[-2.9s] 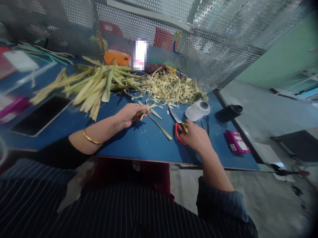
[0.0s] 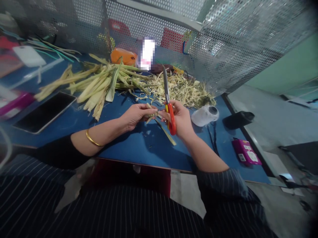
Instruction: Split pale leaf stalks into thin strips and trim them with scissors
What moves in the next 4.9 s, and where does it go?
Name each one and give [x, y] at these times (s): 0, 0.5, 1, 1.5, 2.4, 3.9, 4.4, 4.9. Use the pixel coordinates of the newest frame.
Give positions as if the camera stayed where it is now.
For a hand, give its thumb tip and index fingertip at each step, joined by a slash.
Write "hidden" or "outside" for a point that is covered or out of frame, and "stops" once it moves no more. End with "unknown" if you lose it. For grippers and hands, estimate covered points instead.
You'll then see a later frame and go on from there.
red and yellow scissors: [169, 106] [175, 108] [175, 111] [173, 117] [178, 114] [173, 119] [173, 119] [166, 123]
small bundle of leaf pieces: [154, 114] [160, 113] [155, 108] [153, 104] [147, 97] [146, 96] [148, 95] [153, 105]
left hand: [158, 111]/[157, 111] [161, 112]/[159, 114] [157, 108]/[156, 106] [155, 103]/[155, 104] [151, 100]/[149, 98] [150, 98]/[146, 94] [149, 97]/[146, 95] [156, 106]/[153, 104]
right hand: [159, 109]/[164, 104] [164, 109]/[169, 106] [166, 117]/[170, 107] [166, 123]/[165, 114] [176, 119]/[167, 111] [166, 124]/[169, 123] [167, 122]/[172, 114] [168, 126]/[167, 119]

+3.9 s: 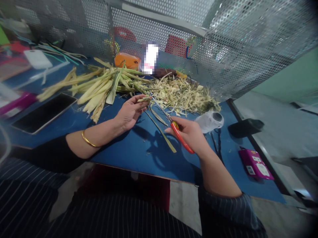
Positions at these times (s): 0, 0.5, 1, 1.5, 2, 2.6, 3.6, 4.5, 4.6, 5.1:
red and yellow scissors: [173, 125] [174, 124] [166, 128] [166, 130] [166, 130] [166, 130] [166, 130] [169, 128] [170, 126] [177, 121]
small bundle of leaf pieces: [146, 100] [148, 99] [153, 109] [159, 117] [159, 116] [161, 117] [160, 127] hidden hidden hidden
left hand: [149, 102]/[146, 97] [149, 101]/[146, 98] [155, 110]/[153, 108] [159, 116]/[160, 118] [159, 121]/[158, 123] [160, 120]/[158, 126] [155, 110]/[154, 115] [146, 104]/[146, 104] [146, 106]/[147, 106] [152, 123]/[155, 121]
right hand: [165, 130]/[170, 129] [167, 127]/[173, 119] [169, 132]/[168, 124] [161, 117]/[161, 116] [160, 117]/[161, 115] [164, 115]/[162, 118] [163, 120]/[166, 123] [177, 135]/[173, 119] unknown

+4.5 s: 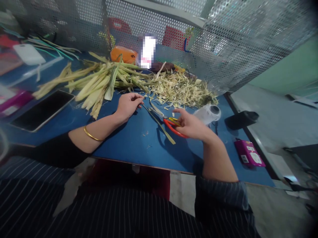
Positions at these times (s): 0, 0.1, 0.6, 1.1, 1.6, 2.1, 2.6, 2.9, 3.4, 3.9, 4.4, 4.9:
red and yellow scissors: [168, 122] [169, 121] [176, 115] [173, 114] stops
long thin leaf strip: [161, 127] [161, 127] [161, 127] [161, 127] [151, 120] [152, 120] [156, 122] [152, 118] [149, 116] [148, 113] [159, 101] [147, 106]
thin pale leaf strip: [157, 110] [157, 110] [157, 110] [157, 110] [136, 95] [134, 122] [146, 128] [146, 122] [145, 117] [146, 114] [157, 103] [144, 105]
left hand: [144, 99]/[145, 100] [144, 101]/[146, 101] [152, 118]/[154, 116] [159, 111]/[161, 115] [141, 95]/[145, 99] [142, 97]/[143, 101] [156, 108]/[161, 111] [147, 100]/[150, 104] [142, 96]/[145, 101] [143, 90]/[145, 98] [123, 79]/[132, 85] [150, 106]/[153, 112]

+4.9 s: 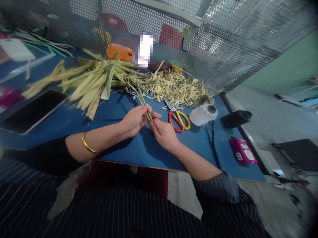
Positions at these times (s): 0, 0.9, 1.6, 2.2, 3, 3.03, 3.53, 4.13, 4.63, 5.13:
long thin leaf strip: [146, 106] [146, 96] [148, 99] [145, 96] [146, 97] [145, 99] [90, 43] [5, 19] [90, 45] [129, 98]
thin pale leaf strip: [143, 105] [144, 96] [144, 98] [142, 96] [144, 96] [141, 95] [93, 72] [11, 34] [86, 76] [128, 100]
thin dark strand: hidden [185, 76] [186, 72] [208, 57] hidden hidden hidden hidden hidden hidden
broad pale leaf husk: [107, 85] [107, 85] [107, 85] [107, 85] [107, 85] [107, 85] [107, 85] [110, 80] [148, 78] [172, 90]
left hand: [149, 106]/[152, 112] [148, 102]/[148, 109] [148, 103]/[148, 110] [146, 101]/[147, 108] [150, 102]/[150, 112] [151, 103]/[150, 113] [111, 65]/[118, 76] [46, 43]/[63, 47] [113, 67]/[118, 78] [123, 102]/[116, 103]
right hand: [151, 122]/[152, 129] [178, 94]/[179, 95] [184, 83]/[181, 83] [207, 56]/[206, 61] [156, 90]/[157, 95] [150, 93]/[152, 99] [145, 83]/[144, 84] [115, 90]/[115, 93] [153, 95]/[154, 98] [174, 104]/[175, 107]

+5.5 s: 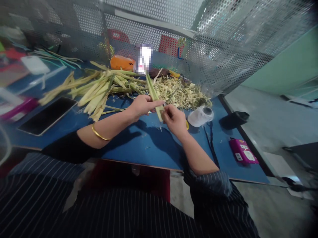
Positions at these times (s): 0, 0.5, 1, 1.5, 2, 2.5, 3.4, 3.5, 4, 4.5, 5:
broad pale leaf husk: [155, 97] [133, 80] [148, 96] [151, 98] [152, 99] [153, 100] [157, 105] [156, 107] [151, 110] [150, 110] [149, 106]
tapered pale husk strip: hidden hidden hidden hidden hidden hidden [170, 100] [165, 103] [178, 94] [186, 91] [217, 85]
left hand: [163, 103]/[158, 107] [147, 90]/[144, 93] [156, 100]/[154, 103] [157, 105]/[156, 104] [156, 105]/[155, 103] [157, 106]/[156, 106] [157, 108]/[159, 106] [157, 108]/[158, 106] [156, 105]/[155, 106] [156, 108]/[155, 108] [151, 107]/[150, 108]
right hand: [162, 111]/[164, 114] [157, 116]/[157, 123] [178, 89]/[179, 88] [157, 107]/[159, 113] [160, 107]/[158, 111] [161, 111]/[155, 109] [166, 101]/[166, 103] [162, 105]/[162, 106] [186, 94]/[181, 91] [197, 93]/[192, 90] [232, 92]/[225, 88]

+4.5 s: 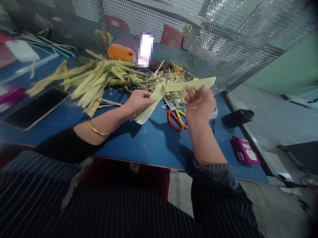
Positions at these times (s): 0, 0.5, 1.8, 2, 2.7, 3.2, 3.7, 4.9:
broad pale leaf husk: [151, 104] [149, 101] [156, 101] [157, 101] [150, 96] [131, 67] [118, 83] [118, 83]
tapered pale husk strip: [190, 85] [225, 79] [166, 116] [169, 114] [196, 103] [203, 101] [172, 124] [149, 88]
tapered pale husk strip: hidden hidden hidden hidden [200, 85] [211, 81] [163, 85] [139, 73]
left hand: [157, 102]/[155, 103] [151, 102]/[150, 103] [162, 95]/[159, 103] [163, 91]/[160, 102] [147, 102]/[156, 97] [132, 72]/[135, 72] [154, 78]/[153, 90] [155, 85]/[154, 90]
right hand: [203, 87]/[197, 84] [241, 88]/[234, 83] [156, 107]/[152, 108] [158, 106]/[155, 107] [210, 88]/[204, 85] [218, 86]/[213, 85] [166, 112]/[161, 109] [158, 112]/[163, 103]

